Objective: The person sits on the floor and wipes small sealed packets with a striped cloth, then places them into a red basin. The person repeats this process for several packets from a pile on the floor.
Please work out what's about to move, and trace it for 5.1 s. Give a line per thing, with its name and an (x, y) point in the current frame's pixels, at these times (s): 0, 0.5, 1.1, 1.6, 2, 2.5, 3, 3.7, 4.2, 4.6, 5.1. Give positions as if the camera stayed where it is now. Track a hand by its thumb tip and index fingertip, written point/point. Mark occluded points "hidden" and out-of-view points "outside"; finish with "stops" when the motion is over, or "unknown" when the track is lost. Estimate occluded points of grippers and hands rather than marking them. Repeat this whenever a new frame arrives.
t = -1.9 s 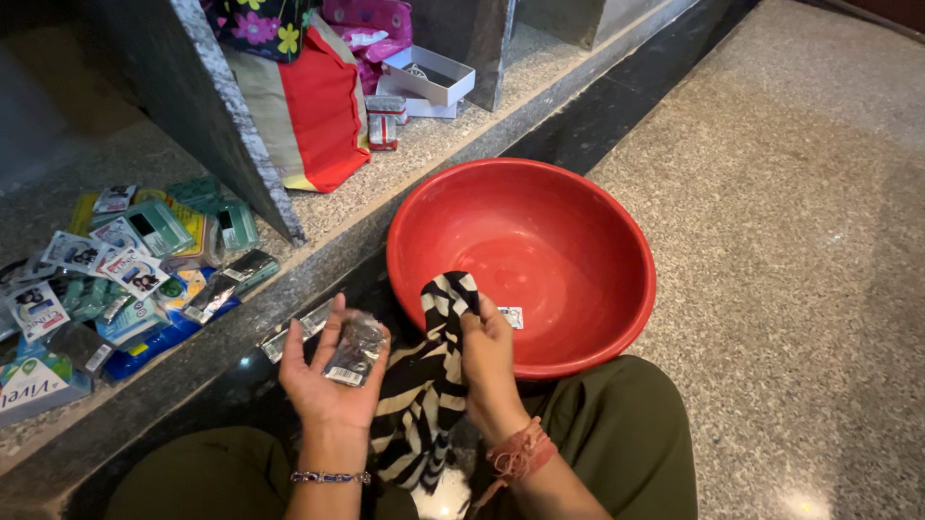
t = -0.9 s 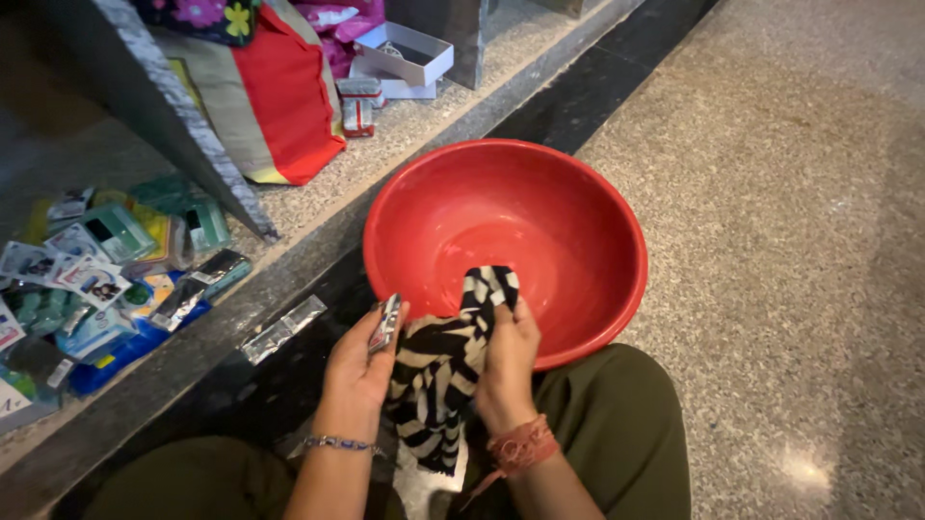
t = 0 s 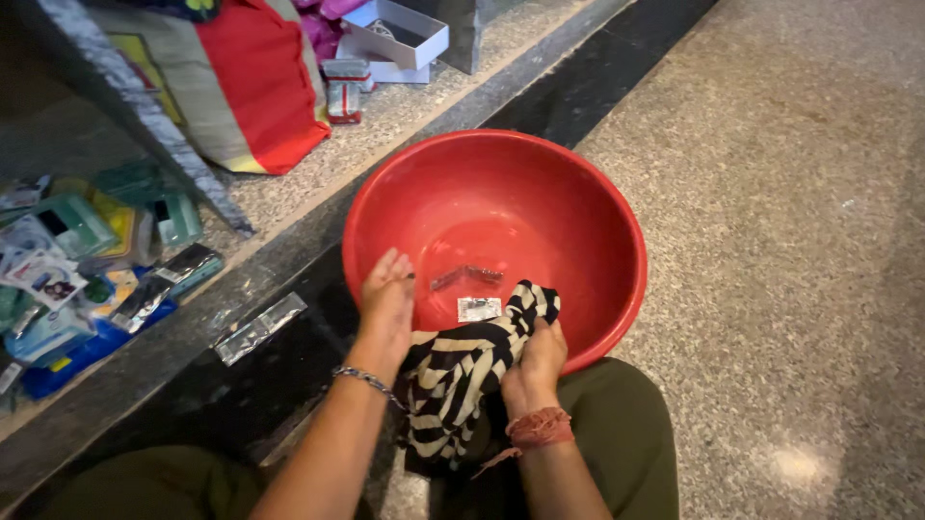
black and white striped cloth: (462, 373) (441, 380) (436, 366) (438, 373) (433, 372) (433, 381) (416, 370) (307, 346) (280, 363) (360, 329) (373, 421)
white and silver sachet strip: (259, 328) (259, 328) (277, 313) (285, 311) (288, 325) (318, 318) (311, 354) (261, 355) (237, 361) (265, 377) (287, 374)
left hand: (410, 285)/(394, 252) (293, 308)/(288, 287) (288, 329)/(272, 308) (294, 333)/(271, 318) (299, 350)/(280, 324) (302, 316)/(296, 307) (305, 358)/(310, 349) (298, 359)/(326, 329) (282, 369)/(303, 314) (253, 369)/(277, 308) (259, 355)/(302, 312)
right hand: (536, 316)/(533, 300) (487, 302)/(480, 293) (470, 304)/(462, 299) (470, 307)/(464, 302) (468, 308)/(461, 305) (465, 310)/(457, 310) (458, 311)/(443, 299) (311, 376)/(321, 327) (277, 398)/(290, 331) (348, 353)/(344, 333) (404, 360)/(385, 345)

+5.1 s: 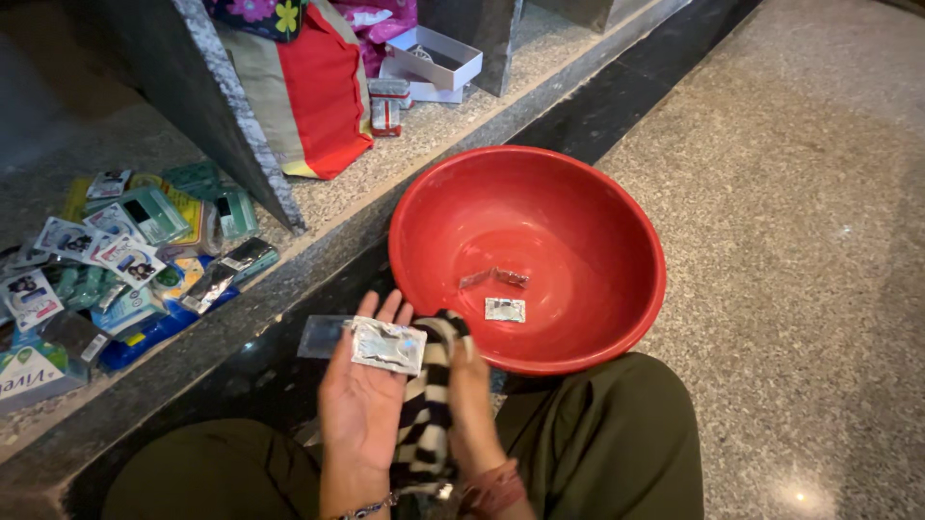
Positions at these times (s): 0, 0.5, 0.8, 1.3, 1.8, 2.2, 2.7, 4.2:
black and white striped cloth: (428, 397) (403, 352) (424, 304) (428, 339) (414, 331) (444, 372) (441, 432) (393, 316)
white and silver sachet strip: (369, 342) (407, 364) (398, 379) (400, 375) (398, 395) (395, 362) (376, 377) (371, 348)
left hand: (343, 325)/(372, 293) (396, 361)/(411, 346) (402, 382)/(413, 336) (405, 383)/(417, 336) (404, 386)/(410, 341) (393, 370)/(402, 339) (337, 346)/(366, 320) (356, 339)/(378, 313)
right hand: (457, 342)/(437, 329) (398, 359)/(397, 331) (419, 307)/(425, 292) (422, 315)/(426, 294) (414, 337)/(412, 315) (439, 299)/(427, 306) (397, 374)/(395, 362) (394, 328)/(399, 293)

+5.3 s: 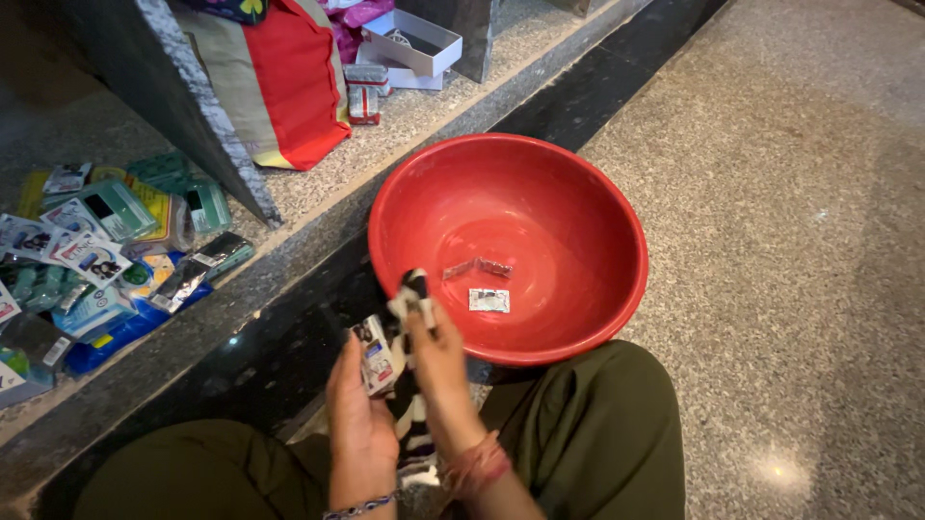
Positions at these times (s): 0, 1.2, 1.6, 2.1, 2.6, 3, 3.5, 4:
black and white striped cloth: (412, 361) (361, 344) (386, 301) (380, 287) (371, 321) (430, 355) (512, 345) (523, 349)
white and silver sachet strip: (374, 355) hidden (366, 347) (369, 340) (351, 366) (389, 336) (446, 285) (465, 307)
left hand: (350, 339)/(367, 334) (332, 328)/(343, 295) (349, 338)/(381, 310) (358, 342)/(380, 316) (336, 341)/(363, 308) (357, 334)/(383, 310) (444, 289)/(442, 265) (468, 304)/(474, 302)
right hand: (412, 315)/(400, 303) (371, 383)/(365, 327) (386, 338)/(386, 303) (387, 313)/(390, 278) (371, 359)/(366, 323) (440, 306)/(428, 314) (609, 295)/(597, 285) (621, 306)/(608, 300)

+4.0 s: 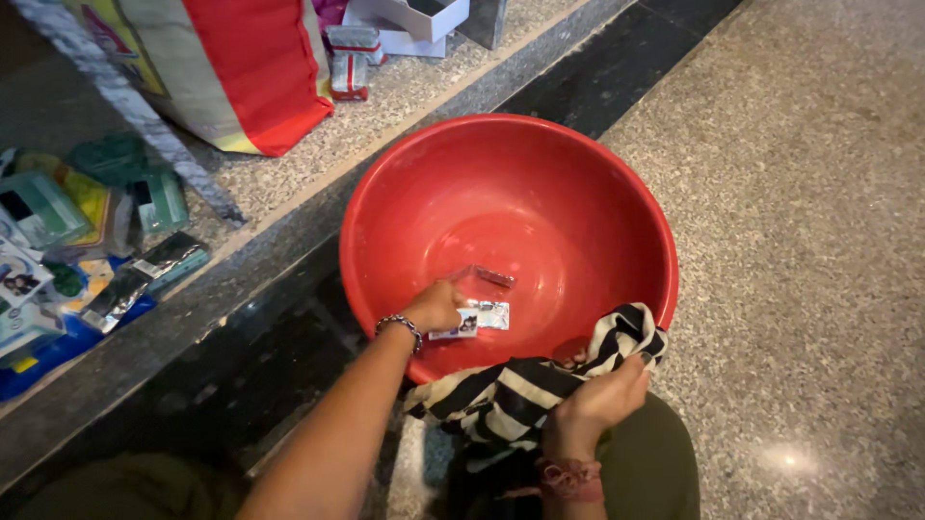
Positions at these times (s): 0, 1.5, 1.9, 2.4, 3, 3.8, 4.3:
black and white striped cloth: (513, 397) (524, 392) (521, 388) (521, 388) (521, 391) (404, 380) (385, 386)
white and silver sachet strip: (480, 274) (459, 334) (457, 337) (455, 341) stops
white and silver sachet strip: (455, 324) (507, 333) (507, 333) (515, 335) (510, 343) stops
white and silver sachet strip: (142, 280) (142, 280) (142, 280) (142, 280) (142, 280) (178, 247) (175, 264)
small white sachet: (490, 315) (490, 315) (501, 311) (494, 336) (484, 347) stops
left hand: (458, 320)/(467, 317) (453, 305)/(448, 298) (478, 327)/(498, 304) (494, 324)/(509, 296) (465, 299)/(482, 277) (174, 287)/(147, 256) (160, 302)/(119, 264)
right hand: (641, 356)/(624, 345) (625, 344)/(604, 339) (618, 344)/(596, 339) (618, 338)/(594, 343) (618, 340)/(600, 354) (461, 322)/(439, 324) (432, 327)/(408, 329)

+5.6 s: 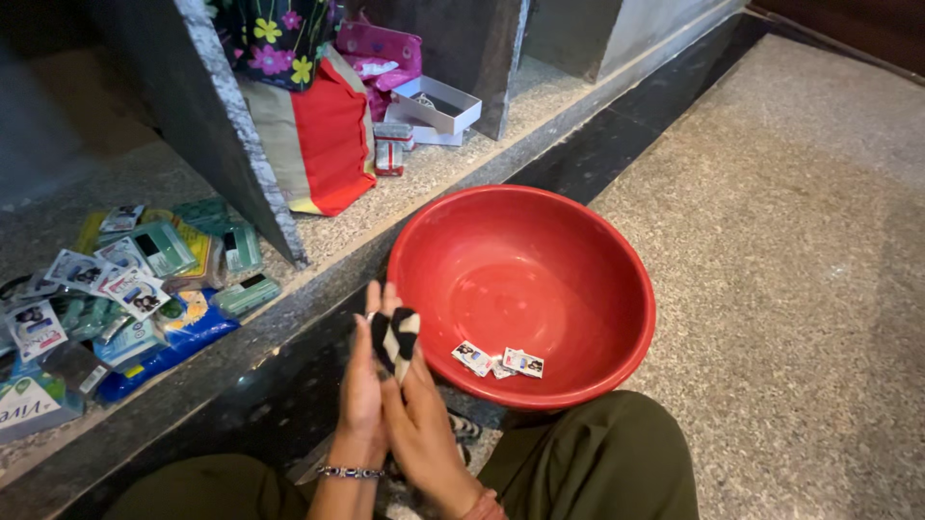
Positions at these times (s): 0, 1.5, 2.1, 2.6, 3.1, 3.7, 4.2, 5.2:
black and white striped cloth: (396, 339) (452, 315) (436, 443) (432, 430) (432, 472) (396, 351) (407, 348) (461, 432)
white and silver sachet strip: hidden (415, 359) (420, 364) (399, 317) (397, 346) hidden hidden (420, 358)
left hand: (353, 317)/(376, 284) (393, 336)/(432, 306) (399, 323)/(449, 301) (412, 391)/(441, 359) (440, 416)/(447, 385) (424, 398)/(427, 371) (442, 387)/(448, 360) (405, 411)/(409, 418)
right hand: (389, 379)/(387, 332) (444, 342)/(432, 343) (451, 348)/(434, 348) (433, 357)/(430, 347) (414, 360)/(403, 343) (413, 357)/(406, 326) (423, 354)/(419, 322) (438, 361)/(432, 355)

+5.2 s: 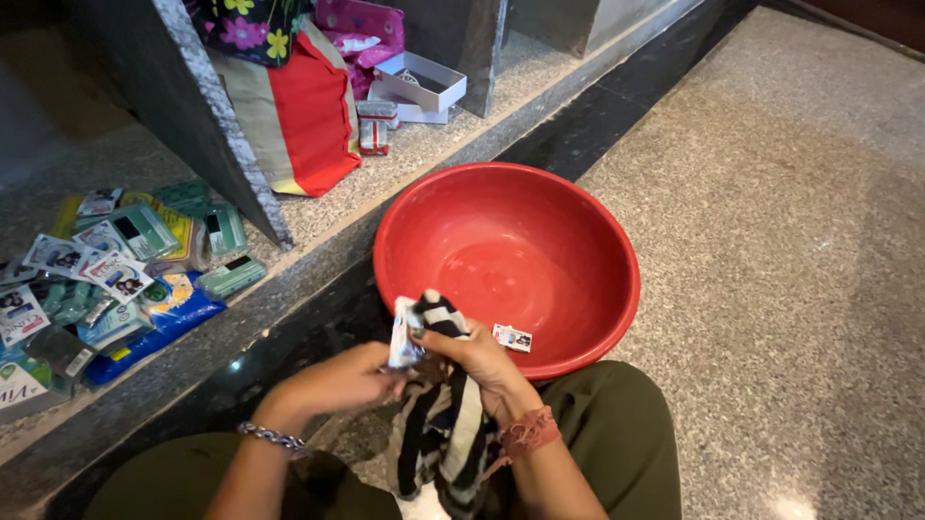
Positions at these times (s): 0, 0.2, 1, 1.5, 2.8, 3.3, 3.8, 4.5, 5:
black and white striped cloth: (445, 404) (438, 392) (391, 311) (388, 311) (466, 376) (506, 378) (514, 371) (486, 366) (427, 361)
white and silver sachet strip: (405, 335) (376, 339) hidden hidden (419, 319) (481, 326) (492, 335) (478, 316) (478, 316)
left hand: (391, 387)/(395, 394) (379, 330)/(397, 317) (374, 304)/(399, 285) (361, 292)/(398, 271) (392, 285)/(425, 281) (462, 314)/(461, 312) (470, 309)/(466, 312) (395, 277)/(407, 261) (213, 291)/(196, 271)
right hand: (421, 336)/(415, 330) (426, 327)/(420, 318) (387, 314)/(393, 287) (372, 319)/(394, 276) (553, 321)/(531, 312) (597, 344)/(580, 336) (595, 337)/(576, 328) (573, 317)/(556, 313) (487, 296)/(464, 296)

